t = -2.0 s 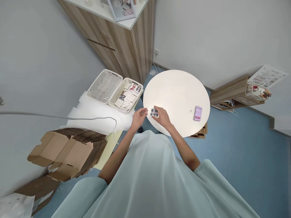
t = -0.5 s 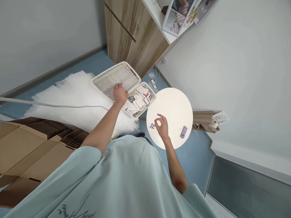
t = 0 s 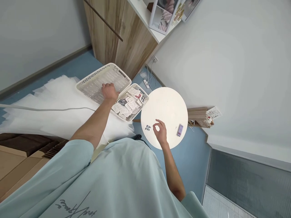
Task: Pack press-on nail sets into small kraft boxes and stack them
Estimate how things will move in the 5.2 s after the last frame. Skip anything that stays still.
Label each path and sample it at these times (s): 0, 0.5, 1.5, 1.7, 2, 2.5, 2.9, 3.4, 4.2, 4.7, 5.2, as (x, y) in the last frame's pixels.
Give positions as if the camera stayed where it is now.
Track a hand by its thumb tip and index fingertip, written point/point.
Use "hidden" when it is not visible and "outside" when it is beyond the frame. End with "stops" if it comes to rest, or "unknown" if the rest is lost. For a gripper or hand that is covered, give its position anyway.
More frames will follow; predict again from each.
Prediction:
small clear plastic hinged case: hidden hidden (175, 122) (178, 127) (179, 132) (179, 135) (177, 134) (177, 134) (177, 135) (178, 137) (177, 131)
left hand: (126, 89)/(115, 85) (121, 90)/(109, 83) (173, 128)/(172, 115) (176, 132)/(176, 119) (178, 137)/(179, 124) (180, 140)/(178, 125) (179, 140)/(177, 124) (180, 140)/(176, 125) (180, 141)/(178, 127) (180, 143)/(178, 129) (179, 136)/(173, 121)
right hand: (155, 126)/(153, 127) (156, 126)/(153, 127) (178, 127)/(177, 124) (178, 132)/(179, 126) (177, 138)/(179, 127) (178, 142)/(177, 131) (176, 142)/(175, 131) (176, 142)/(173, 131) (176, 143)/(176, 131) (178, 145)/(176, 130) (180, 132)/(177, 134)

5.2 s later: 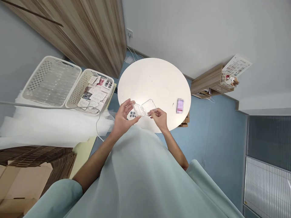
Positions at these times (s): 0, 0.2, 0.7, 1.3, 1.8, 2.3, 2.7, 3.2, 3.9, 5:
card of dark press-on nails: (133, 114) (133, 114) (133, 114) (133, 114) (134, 115) (147, 114) (155, 118) (153, 126) (146, 129) (134, 122)
small clear plastic hinged case: (144, 110) (147, 110) (142, 113) (115, 121) (102, 130) (127, 123) (146, 119) (151, 122) (146, 122) (134, 121)
left hand: (142, 117)/(132, 98) (139, 114)/(131, 101) (137, 116)/(129, 101) (111, 126)/(102, 117) (96, 135)/(90, 125) (124, 126)/(121, 115) (143, 124)/(141, 110) (147, 126)/(146, 112) (141, 126)/(141, 113) (126, 116)/(128, 110)
right hand: (150, 110)/(151, 113) (153, 107)/(155, 112) (146, 107)/(148, 111) (134, 113)/(135, 108) (137, 117)/(137, 113) (150, 115)/(152, 113) (159, 119)/(161, 116) (157, 126)/(158, 121) (151, 124)/(150, 121) (139, 125)/(140, 121)

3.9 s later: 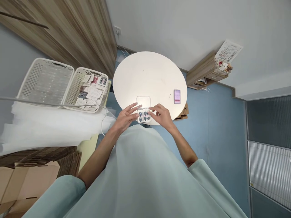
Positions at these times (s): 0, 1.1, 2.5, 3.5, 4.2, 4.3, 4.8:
card of dark press-on nails: (144, 116) (130, 110) (137, 106) (130, 109) hidden hidden hidden
small clear plastic hinged case: (144, 111) (129, 109) (136, 105) (129, 108) hidden hidden hidden
left hand: (140, 114)/(138, 103) (123, 107)/(125, 101) (135, 110)/(132, 107) (128, 112)/(127, 112) (102, 123)/(103, 122) (94, 126)/(95, 125) (74, 122)/(64, 123)
right hand: (149, 111)/(148, 109) (137, 111)/(137, 109) (141, 109)/(143, 114) (134, 113)/(134, 114) (120, 112)/(122, 112) (112, 113)/(113, 112) (85, 125)/(89, 122)

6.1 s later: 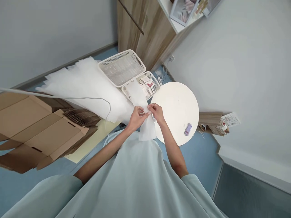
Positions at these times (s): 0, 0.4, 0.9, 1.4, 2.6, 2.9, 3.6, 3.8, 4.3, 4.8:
card of dark press-on nails: hidden hidden (161, 119) (161, 119) (155, 119) (153, 120) (165, 126) (164, 128) (165, 127) hidden
small clear plastic hinged case: hidden hidden (161, 119) (161, 119) (154, 119) (153, 119) (164, 126) (164, 127) (164, 126) (162, 127)
white foam wrapping sheet: (142, 111) (165, 112) (185, 123) (186, 123) (171, 118) (167, 117) (168, 118) (169, 119) (171, 119) (168, 116)
left hand: (150, 112)/(143, 109) (172, 111)/(168, 109) (192, 125)/(189, 124) (187, 121)/(182, 120) (160, 120)/(159, 118) (152, 122)/(155, 116) (162, 128)/(165, 123) (162, 130)/(164, 125) (164, 128)/(165, 123) (160, 125)/(158, 125)
right hand: (147, 106)/(148, 107) (171, 116)/(169, 117) (190, 125)/(182, 124) (190, 123)/(187, 125) (171, 130)/(171, 133) (172, 131)/(171, 132) (170, 136)/(170, 136) (170, 136)/(169, 136) (167, 132)/(167, 133) (159, 129)/(158, 130)

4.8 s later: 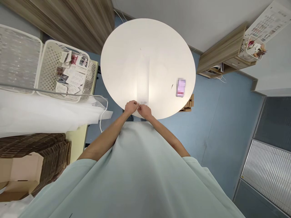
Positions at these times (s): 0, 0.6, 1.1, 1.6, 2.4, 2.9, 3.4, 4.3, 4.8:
white foam wrapping sheet: (143, 87) (143, 85) (142, 85) (142, 85) (141, 87) (140, 87) (139, 86) (141, 94) (140, 91)
left hand: (138, 104)/(138, 104) (138, 105)/(138, 106) (139, 104)/(137, 106) (145, 112)/(146, 102) (140, 110)/(145, 103) (140, 102)/(139, 101) (137, 99)/(135, 97) (140, 113)/(140, 104) (138, 100)/(137, 103)
right hand: (139, 109)/(138, 110) (149, 105)/(148, 106) (145, 104)/(147, 104) (146, 104)/(147, 105) (151, 109)/(144, 103) (146, 101)/(146, 100) (146, 98)/(147, 97) (144, 113)/(143, 106) (146, 100)/(145, 100)

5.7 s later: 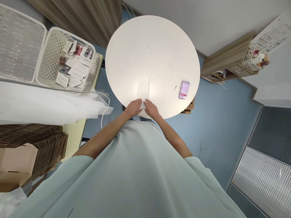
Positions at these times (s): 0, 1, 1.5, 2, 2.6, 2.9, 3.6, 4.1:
white foam wrapping sheet: (143, 95) (144, 95) (144, 94) (142, 99) (142, 93) (140, 95) (129, 98) (121, 96)
left hand: (142, 109)/(143, 101) (140, 100)/(138, 102) (141, 103)/(144, 97) (138, 106)/(142, 102) (140, 94)/(139, 91) (136, 93)/(132, 90) (124, 101)/(125, 98) (114, 101)/(116, 96)
right hand: (147, 109)/(143, 102) (147, 99)/(149, 97) (144, 105)/(143, 98) (144, 107)/(143, 102) (146, 94)/(143, 90) (146, 94)/(142, 91) (132, 101)/(133, 102) (128, 102)/(127, 101)

